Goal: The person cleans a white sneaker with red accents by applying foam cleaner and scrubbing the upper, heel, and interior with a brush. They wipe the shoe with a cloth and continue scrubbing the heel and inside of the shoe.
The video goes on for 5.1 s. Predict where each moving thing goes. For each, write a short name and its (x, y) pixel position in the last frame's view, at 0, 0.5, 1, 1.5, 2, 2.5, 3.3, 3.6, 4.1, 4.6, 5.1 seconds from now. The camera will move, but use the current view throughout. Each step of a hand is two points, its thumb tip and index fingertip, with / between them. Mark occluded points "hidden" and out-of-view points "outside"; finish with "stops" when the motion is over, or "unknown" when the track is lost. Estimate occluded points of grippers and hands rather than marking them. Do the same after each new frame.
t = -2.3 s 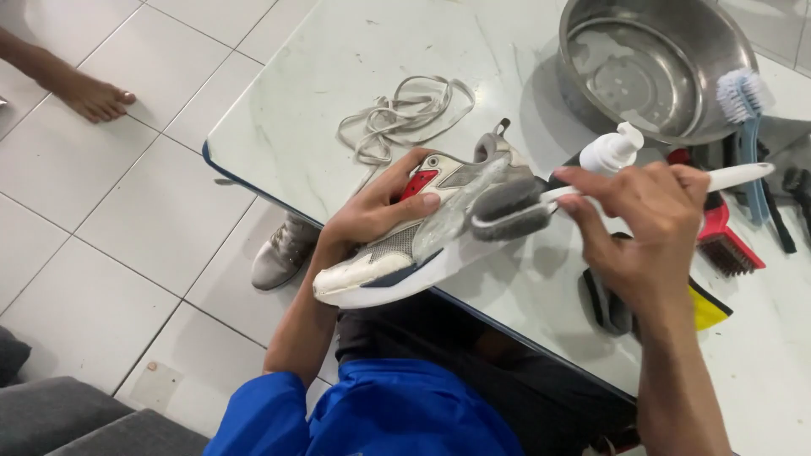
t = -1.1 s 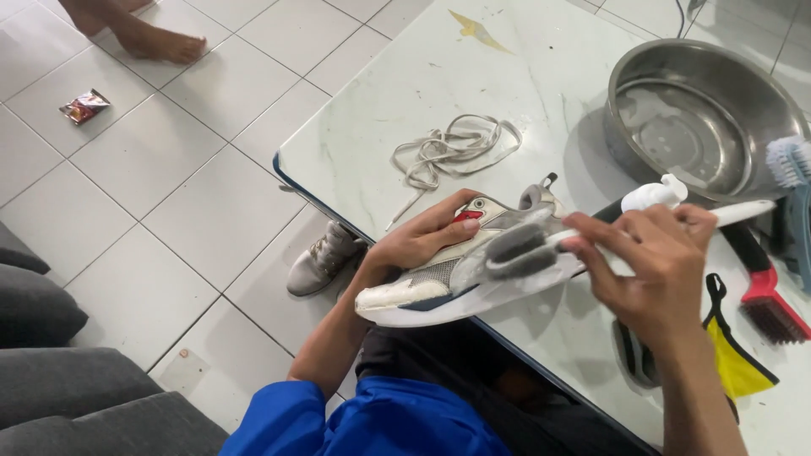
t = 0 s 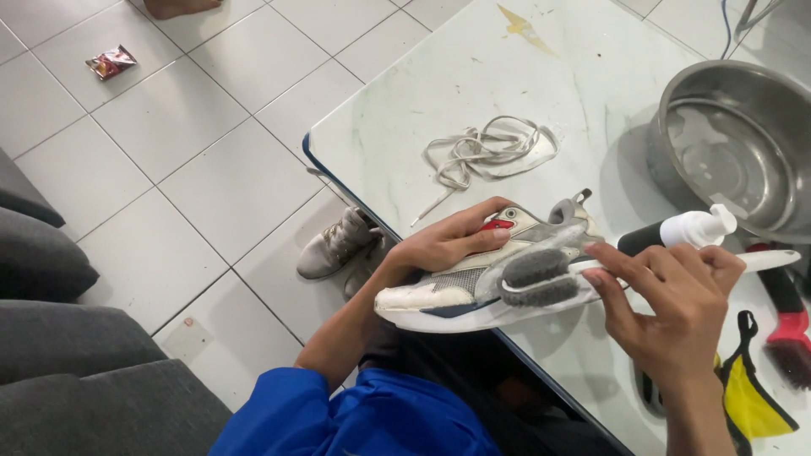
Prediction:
white sneaker with red accents: (484, 272) (479, 267) (489, 271) (490, 273) (487, 275) (478, 273) (472, 281) stops
white-handled brush with gray bristles: (621, 270) (633, 277) (674, 261) (678, 247) (670, 252) (642, 262) (618, 288) (620, 281) (605, 291) (662, 254) (667, 244)
left hand: (504, 233)/(524, 215) (511, 234)/(532, 211) (508, 236)/(532, 211) (508, 238)/(530, 214) (505, 243)/(527, 219) (497, 240)/(520, 214) (499, 249)/(519, 225) (498, 252)/(519, 227) (503, 261)/(526, 236) (492, 258)/(517, 229) (490, 255)/(514, 230)
right hand: (589, 260)/(588, 250) (598, 271)/(595, 251) (626, 255)/(635, 238) (645, 245)/(647, 228) (630, 245)/(632, 235) (620, 249)/(626, 247) (587, 278)/(590, 260) (588, 276)/(597, 254) (556, 292)/(568, 271) (656, 257)/(659, 245) (639, 233)/(651, 227)

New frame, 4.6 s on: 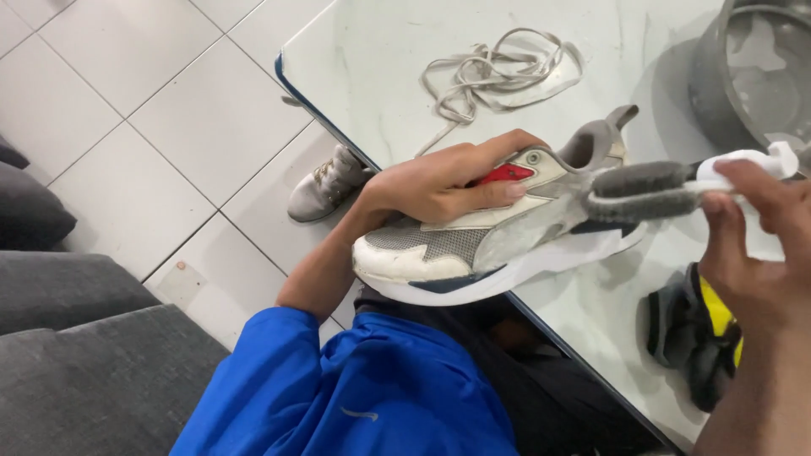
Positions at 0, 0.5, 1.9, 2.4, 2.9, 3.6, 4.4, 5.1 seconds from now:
white sneaker with red accents: (494, 225) (496, 224) (502, 220) (510, 212) (513, 205) (502, 191) (494, 190) (493, 191)
white-handled brush with gray bristles: (722, 185) (745, 171) (744, 176) outside outside outside outside outside
left hand: (518, 192)/(549, 155) (516, 188)/(545, 157) (517, 180)/(543, 149) (514, 166)/(542, 134) (508, 160)/(530, 142) (500, 148)/(519, 129) (490, 146)/(511, 125) (496, 143)/(515, 132)
right hand: (714, 188)/(721, 173) (701, 158)/(718, 151) (684, 171)/(714, 150) outside outside outside (790, 197)/outside outside

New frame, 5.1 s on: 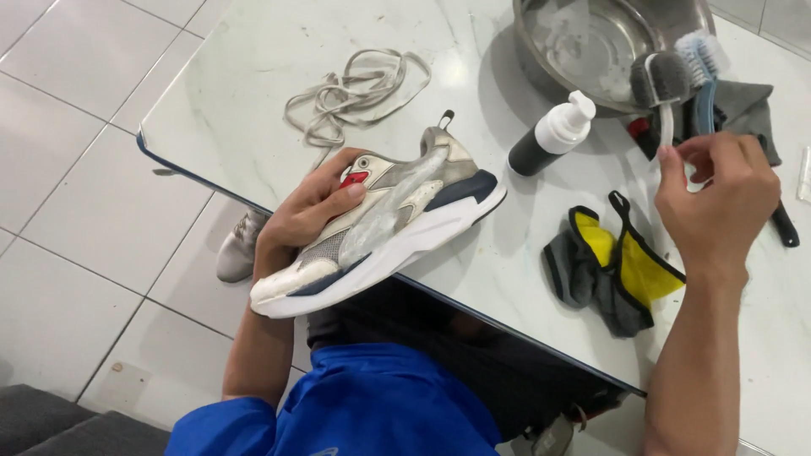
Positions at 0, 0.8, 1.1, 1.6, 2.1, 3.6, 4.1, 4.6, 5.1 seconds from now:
white sneaker with red accents: (378, 228) (371, 235) (363, 246) (352, 251) (352, 256) (360, 256) (366, 251) (374, 252) (359, 229)
white-handled brush with gray bristles: (667, 129) (628, 164) stops
gray and yellow cloth: (611, 269) (552, 244) (490, 203) (437, 207) (411, 222) (436, 216) (476, 210) (507, 207) (574, 275)
left hand: (362, 187)/(382, 169) (359, 200)/(385, 170) (363, 207)/(389, 174) (355, 204)/(384, 178) (362, 210)/(389, 186) (366, 211)/(392, 189) (368, 204)/(395, 182) (378, 207)/(403, 185) (368, 239)/(425, 225)
right hand: (666, 147)/(681, 156) (552, 201)/(570, 176) (454, 157)/(464, 161) (413, 191)/(419, 196) (368, 262)/(351, 264) (432, 244)/(410, 254) (477, 237)/(450, 218) (517, 201)/(488, 183) (631, 257)/(615, 226)

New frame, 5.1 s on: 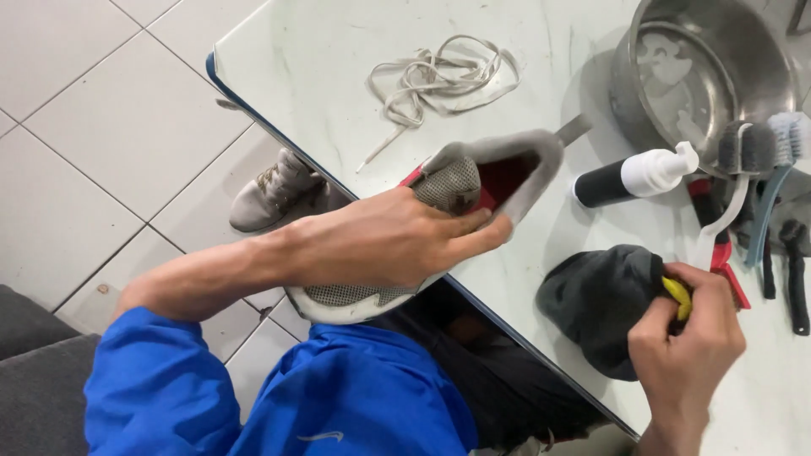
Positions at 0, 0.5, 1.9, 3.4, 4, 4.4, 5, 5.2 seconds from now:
white sneaker with red accents: (431, 215) (449, 225) (420, 235) (421, 227) (442, 164) (425, 168) (434, 166) (436, 165)
gray and yellow cloth: (611, 308) (591, 300) stops
left hand: (436, 227)/(505, 228) (493, 232)/(528, 197) (433, 177)/(445, 165) (275, 292)/(303, 316) (360, 249)/(366, 188) (444, 158)/(427, 130) (453, 135)/(468, 124) (450, 132)/(470, 121)
right hand: (677, 304)/(669, 271) (597, 260)/(613, 233) (509, 214)/(508, 211) (477, 239)/(487, 241) (512, 152)/(498, 168) unknown

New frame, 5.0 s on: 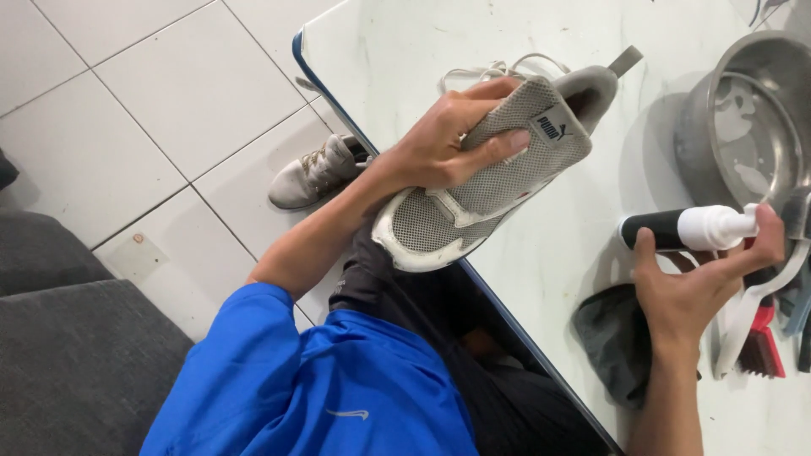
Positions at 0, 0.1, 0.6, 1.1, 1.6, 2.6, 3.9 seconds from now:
white sneaker with red accents: (494, 171) (497, 170) (526, 163) (555, 147) (633, 107) (515, 132) (506, 134)
black and white foam pump bottle: (689, 229) (689, 229) (689, 229) (689, 229) (689, 229) (689, 229) (577, 254)
left hand: (523, 143)/(536, 136) (521, 141)/(538, 133) (372, 222)/(422, 250) (460, 236)/(515, 158) (497, 207)/(488, 166) (482, 263)/(491, 209) (498, 197)/(550, 213)
right hand: (645, 228)/(756, 210) (645, 226)/(759, 211) (533, 211)/(580, 133) (577, 205)/(589, 208) (639, 191)/(631, 217) (665, 201)/(792, 227) (558, 248)/(546, 226)

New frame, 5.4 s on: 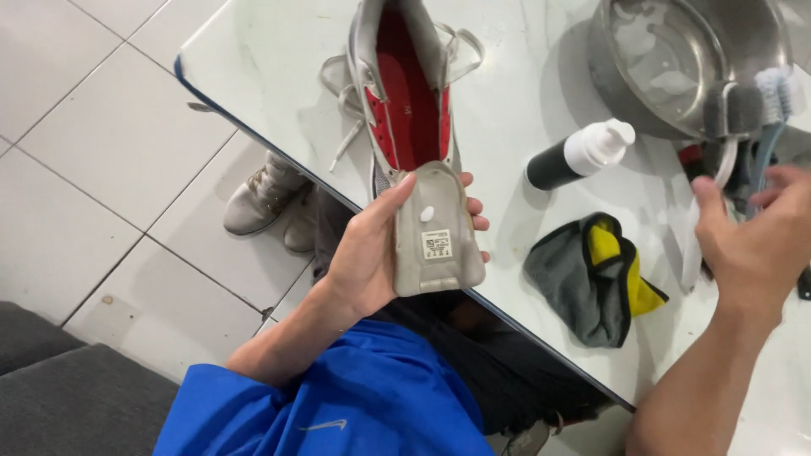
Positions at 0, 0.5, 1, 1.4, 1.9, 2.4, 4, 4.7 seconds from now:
white sneaker with red accents: (412, 127) (393, 135) (388, 134) (396, 132) (391, 134) (401, 144) (401, 140) (407, 127)
white-handled brush with gray bristles: (722, 175) (738, 295) (546, 198) (475, 187) (477, 201) (476, 234) hidden (705, 179)
left hand: (412, 176)/(469, 182) (389, 177)/(454, 192) (377, 179)/(446, 200) (385, 180)/(460, 192) (391, 192)/(454, 205) (396, 193)/(459, 206) (401, 206)/(461, 215) (414, 200)/(464, 190)
right hand: (700, 180)/(752, 174) (773, 237)/(754, 243) (597, 184)/(622, 174) (529, 161)/(498, 168) (520, 167)/(496, 176) (524, 201)/(496, 215) unknown

